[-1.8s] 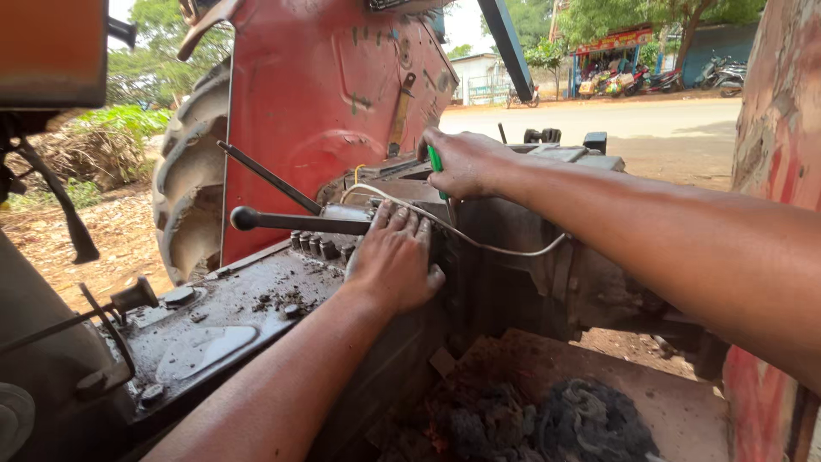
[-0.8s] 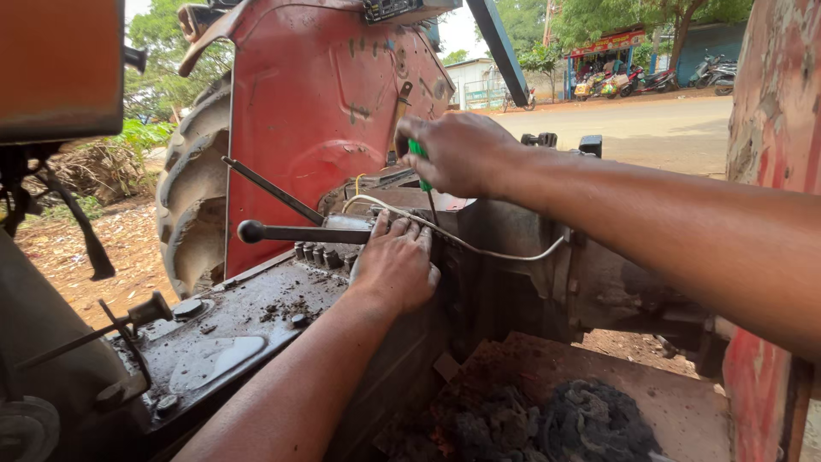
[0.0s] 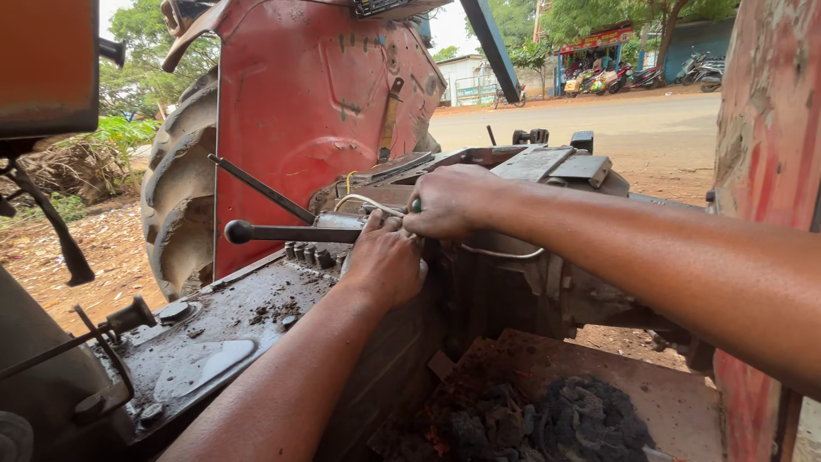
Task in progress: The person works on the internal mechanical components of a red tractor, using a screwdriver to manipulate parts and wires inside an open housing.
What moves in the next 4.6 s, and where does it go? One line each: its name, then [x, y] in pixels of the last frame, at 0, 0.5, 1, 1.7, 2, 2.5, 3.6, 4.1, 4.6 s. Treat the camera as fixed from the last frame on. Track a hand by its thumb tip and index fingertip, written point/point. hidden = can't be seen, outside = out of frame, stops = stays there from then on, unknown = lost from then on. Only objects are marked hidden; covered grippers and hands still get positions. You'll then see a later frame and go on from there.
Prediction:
green-handled screwdriver: [416, 208] [417, 208] [435, 195] [442, 194] [440, 193] [431, 187] [437, 192] [420, 190] [417, 195]
left hand: [423, 264]/[417, 238] [416, 265]/[413, 240] [421, 250]/[402, 232] [415, 280]/[391, 249] [414, 281]/[396, 240] [417, 284]/[392, 253] [415, 281]/[393, 248] [416, 262]/[386, 215] [417, 256]/[383, 208]
right hand: [416, 225]/[428, 228] [412, 228]/[427, 230] [422, 180]/[439, 195] [425, 200]/[431, 208] [421, 186]/[426, 199] [418, 168]/[421, 189] [427, 174]/[427, 197] [406, 171]/[410, 188] [402, 177]/[406, 194]

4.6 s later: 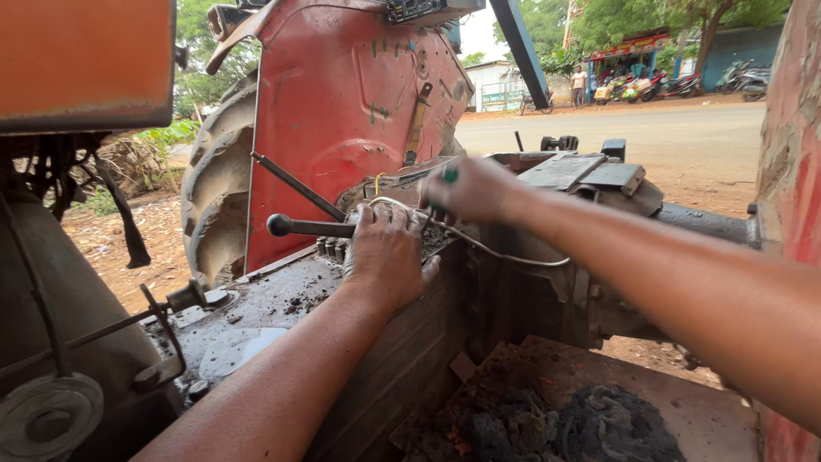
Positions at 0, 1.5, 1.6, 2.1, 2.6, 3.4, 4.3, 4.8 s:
green-handled screwdriver: [440, 201] [449, 192] [443, 192] [433, 205] [432, 214] [448, 201] [442, 178] [437, 188]
left hand: [438, 261]/[406, 214] [443, 267]/[403, 219] [445, 269]/[401, 222] [392, 227]/[373, 232] [398, 229]/[378, 232] [406, 243]/[378, 235] [434, 261]/[419, 232] [420, 242]/[380, 218]
right hand: [427, 184]/[430, 200] [432, 164]/[433, 198] [427, 170]/[429, 199] [414, 194]/[427, 219] [419, 194]/[422, 221] [430, 190]/[453, 210] [430, 167]/[457, 181] [421, 174]/[439, 186]

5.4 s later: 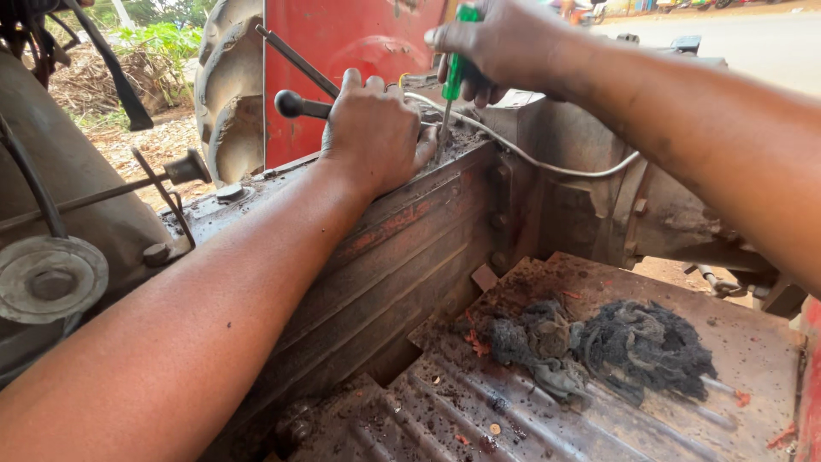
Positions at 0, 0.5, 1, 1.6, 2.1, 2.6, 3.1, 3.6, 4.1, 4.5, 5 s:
green-handled screwdriver: [453, 83] [457, 89] [428, 100] [448, 83] [406, 99] [404, 101] [416, 120] [386, 155] [398, 113] [418, 122] [410, 129]
left hand: [431, 140]/[397, 128] [423, 133]/[400, 122] [403, 126]/[393, 120] [401, 144]/[396, 121] [394, 162]/[385, 145] [371, 156]/[373, 160] [382, 156]/[385, 162] [383, 168]/[392, 156] [379, 156]/[383, 162] [387, 160]/[396, 154] [387, 165]/[393, 162]
right hand: [432, 46]/[451, 74] [432, 46]/[454, 81] [408, 71]/[435, 100] [417, 44]/[437, 86] [384, 71]/[419, 102] [379, 63]/[424, 98] [383, 86]/[421, 118] [364, 171]/[400, 159] [367, 109]/[402, 127] [391, 93]/[428, 119] [384, 130]/[442, 144]

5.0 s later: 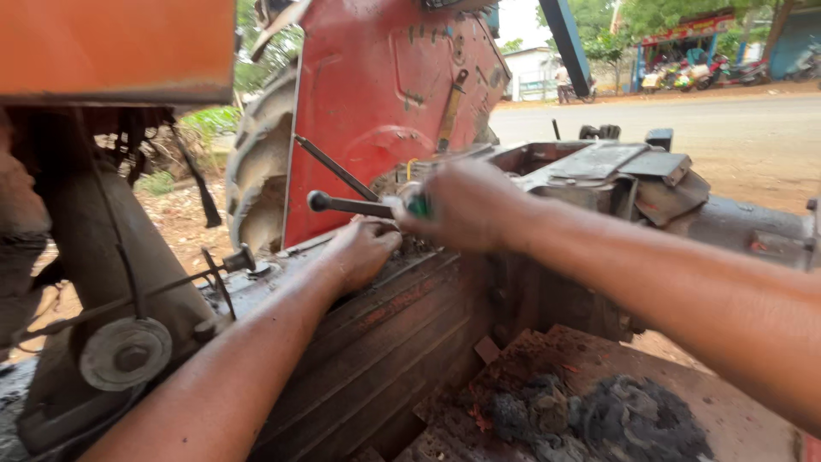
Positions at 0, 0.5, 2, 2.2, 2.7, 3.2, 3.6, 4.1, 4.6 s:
green-handled screwdriver: [418, 209] [421, 198] [436, 194] [433, 192] [430, 196] [428, 194] [415, 212] [424, 198] [407, 205]
right hand: [397, 211]/[444, 221] [397, 196]/[436, 206] [419, 180]/[443, 197] [419, 176]/[435, 192] [412, 178]/[430, 193] [412, 175]/[436, 196] [399, 207]/[409, 203] [402, 198]/[411, 197] [392, 205]/[401, 199]

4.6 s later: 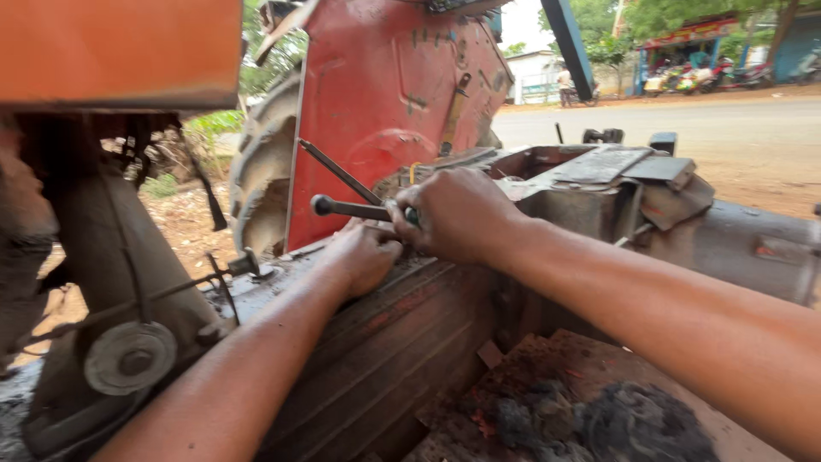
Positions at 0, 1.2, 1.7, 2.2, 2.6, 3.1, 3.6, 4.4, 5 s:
green-handled screwdriver: [410, 218] [432, 204] [439, 198] [447, 202] [429, 239] [450, 262] [447, 269] [471, 251] [474, 238]
left hand: [398, 244]/[402, 238] [398, 246]/[400, 237] [400, 245]/[394, 243] [398, 254]/[403, 252] [413, 257]/[406, 247] stops
right hand: [396, 219]/[404, 213] [420, 181]/[431, 209] [427, 170]/[433, 203] [429, 179]/[441, 201] [418, 252]/[444, 249] [468, 289]/[466, 284] [457, 299]/[457, 285] [450, 251]/[443, 236] [461, 248]/[444, 244]

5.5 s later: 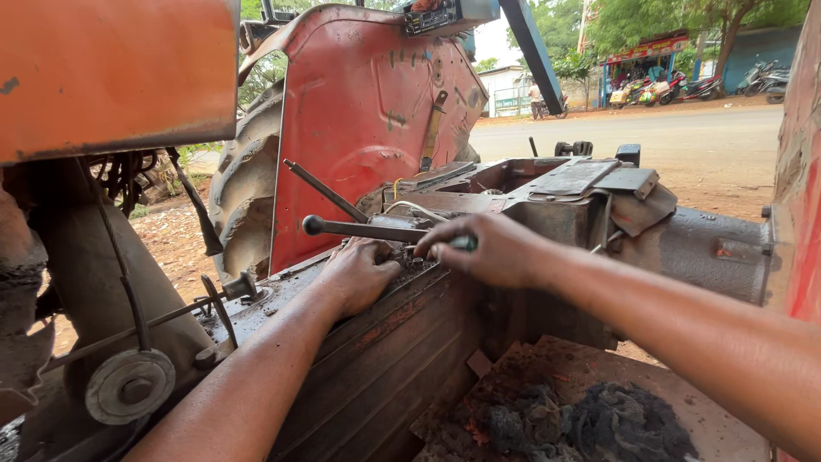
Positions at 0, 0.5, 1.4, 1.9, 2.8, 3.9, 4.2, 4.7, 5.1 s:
green-handled screwdriver: [455, 244] [462, 221] [455, 225] [462, 208] [469, 214] [456, 219] [467, 209] [466, 209] [443, 234]
right hand: [435, 251]/[416, 249] [446, 216]/[437, 230] [447, 199]/[437, 227] [454, 185]/[447, 220] [461, 186]/[454, 219] [440, 216]/[435, 237] [444, 193]/[444, 231] [439, 197]/[433, 229] [424, 202]/[421, 237]

